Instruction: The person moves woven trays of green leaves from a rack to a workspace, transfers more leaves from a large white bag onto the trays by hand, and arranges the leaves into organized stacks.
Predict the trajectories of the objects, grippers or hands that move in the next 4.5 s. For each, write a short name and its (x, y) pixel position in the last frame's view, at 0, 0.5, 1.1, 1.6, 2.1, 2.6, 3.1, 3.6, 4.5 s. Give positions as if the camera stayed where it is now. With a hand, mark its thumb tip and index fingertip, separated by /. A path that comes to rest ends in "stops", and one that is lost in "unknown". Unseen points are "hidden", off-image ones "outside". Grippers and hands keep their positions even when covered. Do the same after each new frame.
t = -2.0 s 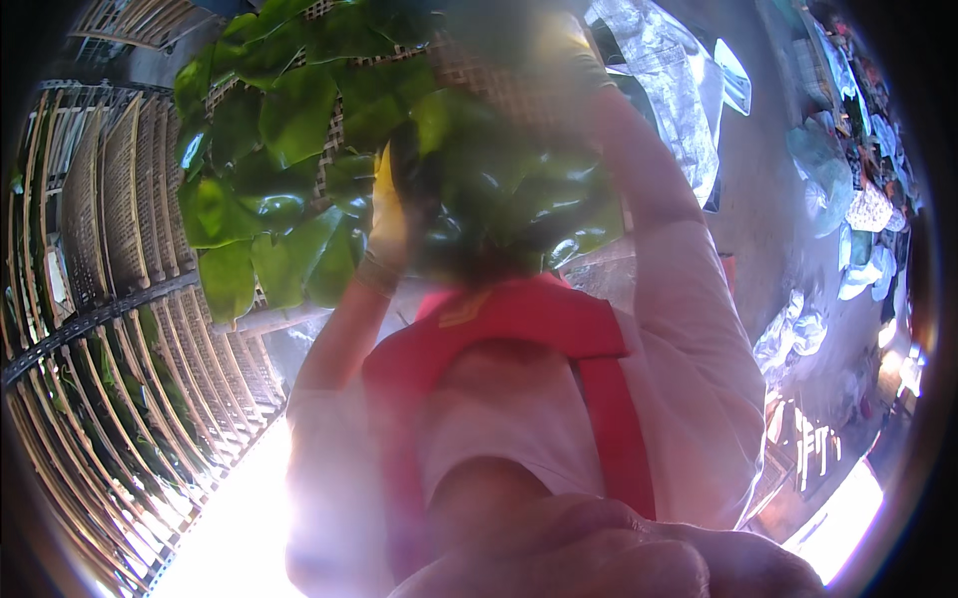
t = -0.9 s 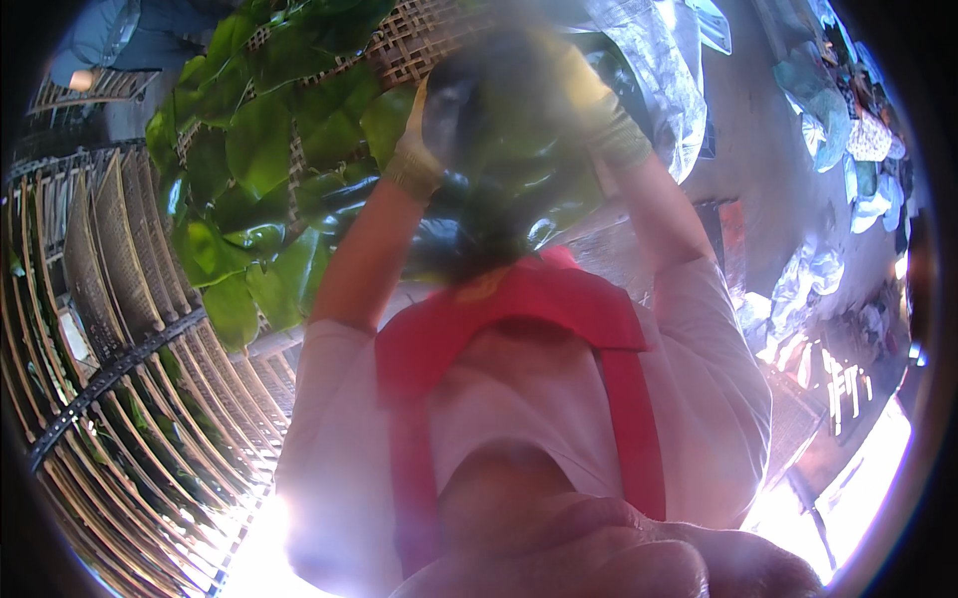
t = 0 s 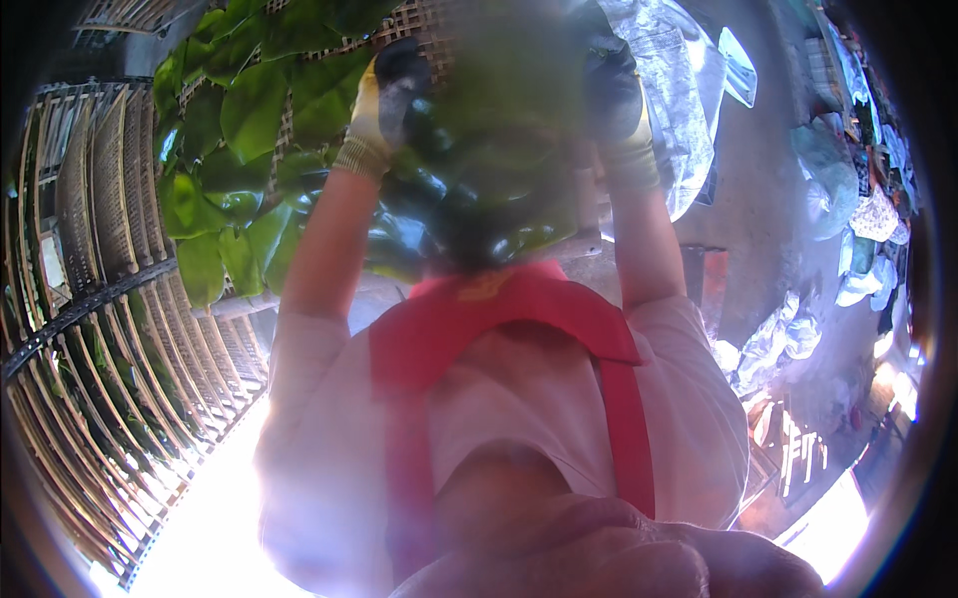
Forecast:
large green leaf: (501, 90) (515, 97) (515, 118) (506, 125) hidden hidden hidden hidden hidden
left hand: (417, 75)/(419, 45) (477, 73)/(483, 41) (442, 99)/(451, 68) (442, 114)/(443, 79) (440, 218)/(444, 175) (356, 270)/(339, 246) (295, 287)/(288, 277) (337, 393)/(328, 388) (320, 492)/(322, 488)
right hand: (615, 50)/(584, 36) (583, 82)/(572, 50) (567, 96)/(577, 63) (565, 128)/(556, 102) (256, 190)/(243, 174) (513, 97)/(491, 73) (660, 166)/(662, 144) (260, 287)/(227, 248) (254, 439)/(254, 436)

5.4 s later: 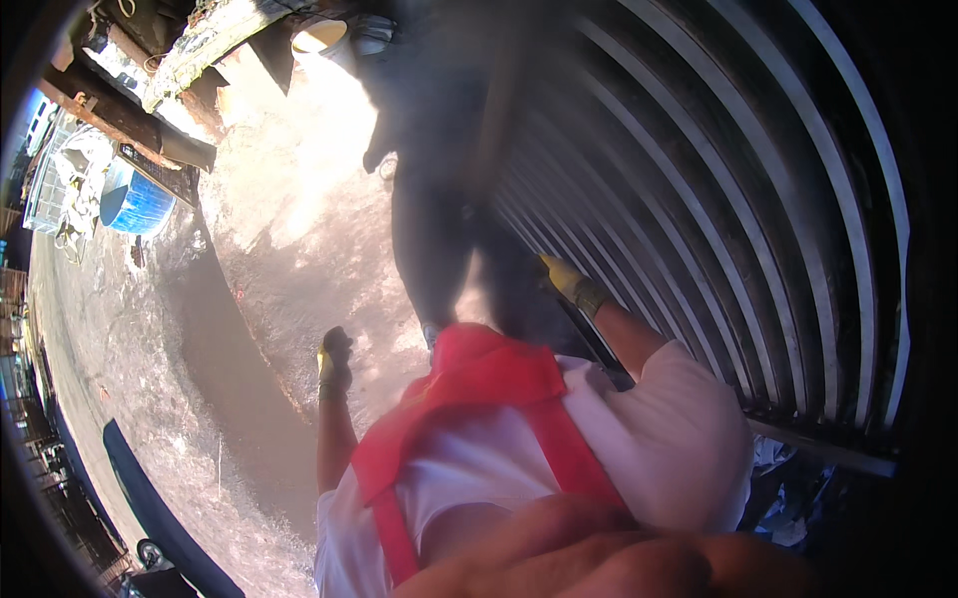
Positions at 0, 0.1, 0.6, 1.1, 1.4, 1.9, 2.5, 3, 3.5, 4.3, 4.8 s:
empty woven bamboo tray: hidden hidden hidden hidden hidden outside outside (717, 14) (702, 8) (692, 60) (676, 58)
left hand: (341, 334)/(340, 328) (325, 319)/(326, 314) (357, 63)/(364, 60) outside outside (694, 11)/(701, 22) (708, 4)/(709, 9) (734, 34)/(734, 33) (682, 7)/(683, 15) (683, 66)/(681, 67) (669, 35)/(667, 42)
right hand: (537, 260)/(533, 260) (505, 224)/(501, 226) (480, 115)/(479, 121) outside outside outside (678, 7)/(685, 9) (712, 27)/(719, 33) (663, 10)/(669, 15) (652, 53)/(655, 56) (582, 39)/(584, 43)

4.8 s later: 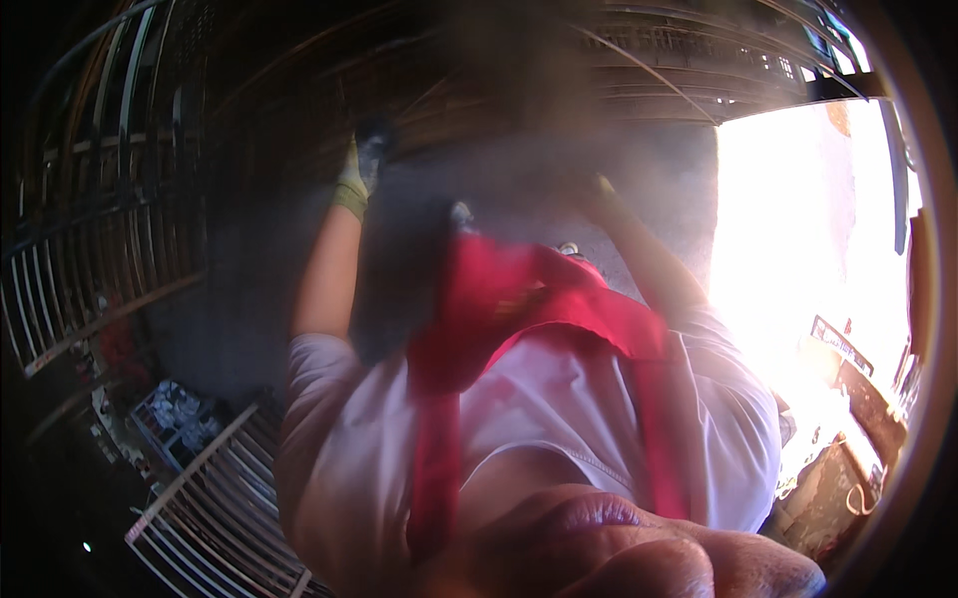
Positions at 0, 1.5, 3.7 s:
left hand: (365, 131)/(381, 120) (459, 230)/(463, 229) (801, 106)/(795, 103)
right hand: (566, 190)/(562, 186) (667, 285)/(664, 285) (854, 151)/(852, 150)

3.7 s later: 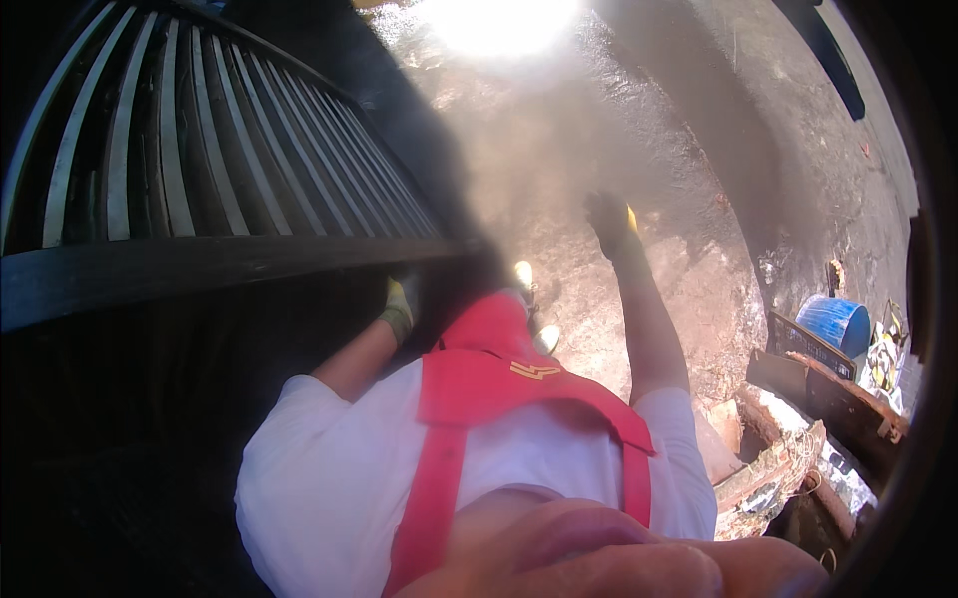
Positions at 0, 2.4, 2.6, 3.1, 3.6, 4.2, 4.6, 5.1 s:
woven tray covered with green leaves: hidden (135, 124) (134, 122) (113, 126) (87, 164) (90, 166) (91, 171) (92, 174)
left hand: (429, 269)/(436, 258) (166, 98)/(167, 96) (165, 92)/(166, 92) (134, 105)/(132, 106) (109, 161)/(107, 164) (101, 180)/(103, 182) (99, 171)/(102, 179) (102, 165)/(103, 170)
right hand: (607, 193)/(602, 194) (163, 82)/(161, 87) (162, 78)/(156, 82) (142, 87)/(134, 87) (111, 130)/(103, 131) (112, 130)/(109, 138) (117, 139)/(115, 148) (120, 134)/(114, 138)

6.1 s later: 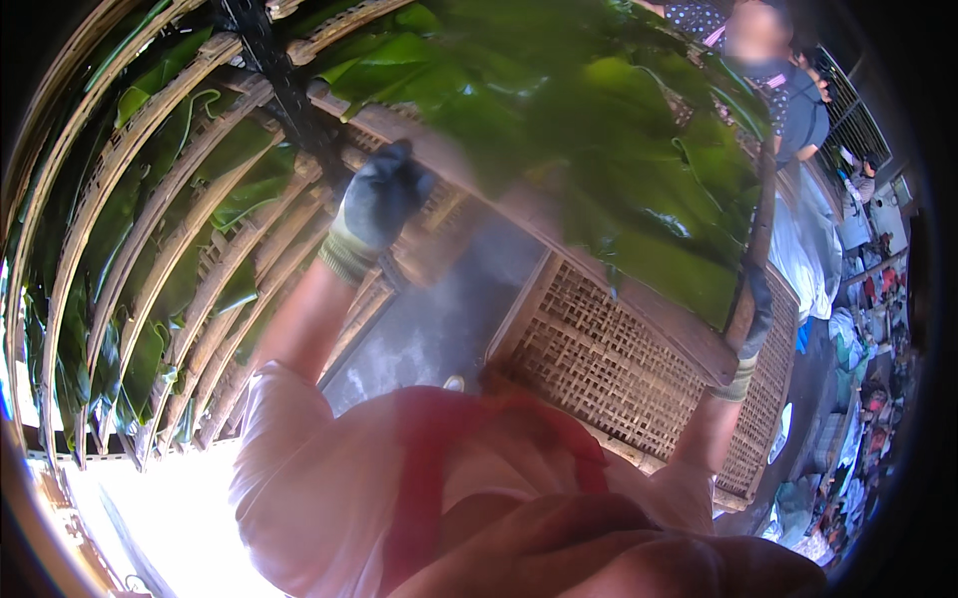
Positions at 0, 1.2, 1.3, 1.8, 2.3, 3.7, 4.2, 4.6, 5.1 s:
woven tray covered with green leaves: (561, 112) (444, 65) (422, 50) (378, 54) (337, 54) hidden hidden hidden hidden
empty woven bamboo tray: (497, 234) (497, 234) (497, 234) (497, 234) (497, 234) (648, 246) (655, 344) (652, 337) (655, 325)
left hand: (415, 156)/(415, 152) (415, 148)/(446, 118) (385, 117)/(411, 87) (359, 134)/(380, 130) (348, 238)/(352, 221) (408, 187)/(419, 178) (599, 471)/(604, 468) (480, 354)/(471, 327) (428, 292)/(424, 267)
right hand: (765, 290)/(746, 252) (523, 91)/(507, 77) (513, 77)/(495, 60) (415, 63)/(403, 55) (418, 68)/(405, 69) (707, 326)/(698, 316) (793, 444)/(791, 439) (674, 258)/(658, 250) (669, 303)/(649, 292)

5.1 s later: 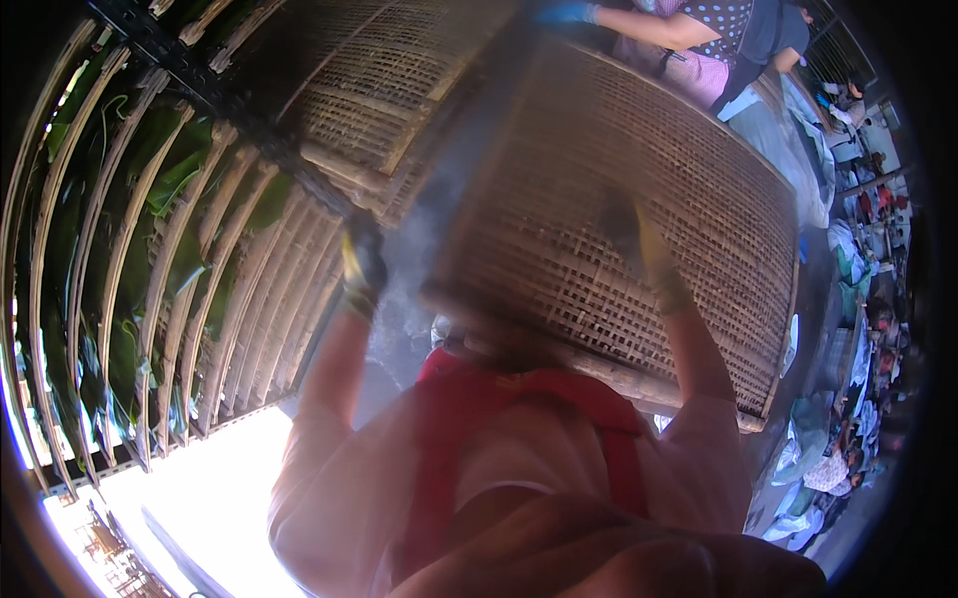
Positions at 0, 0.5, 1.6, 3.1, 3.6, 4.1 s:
empty woven bamboo tray: (374, 82) (368, 82) (702, 278) (758, 288) hidden hidden
left hand: (368, 227)/(367, 204) (409, 189)/(415, 177) (632, 340)/(638, 356) (704, 428)/(703, 425) (682, 385)/(679, 382) (671, 400)/(668, 397)
right hand: (633, 197)/(610, 189) (630, 200)/(606, 200) (798, 366)/(788, 357) (719, 417)/(719, 410) (708, 402)/(712, 395) (687, 394)/(686, 384)

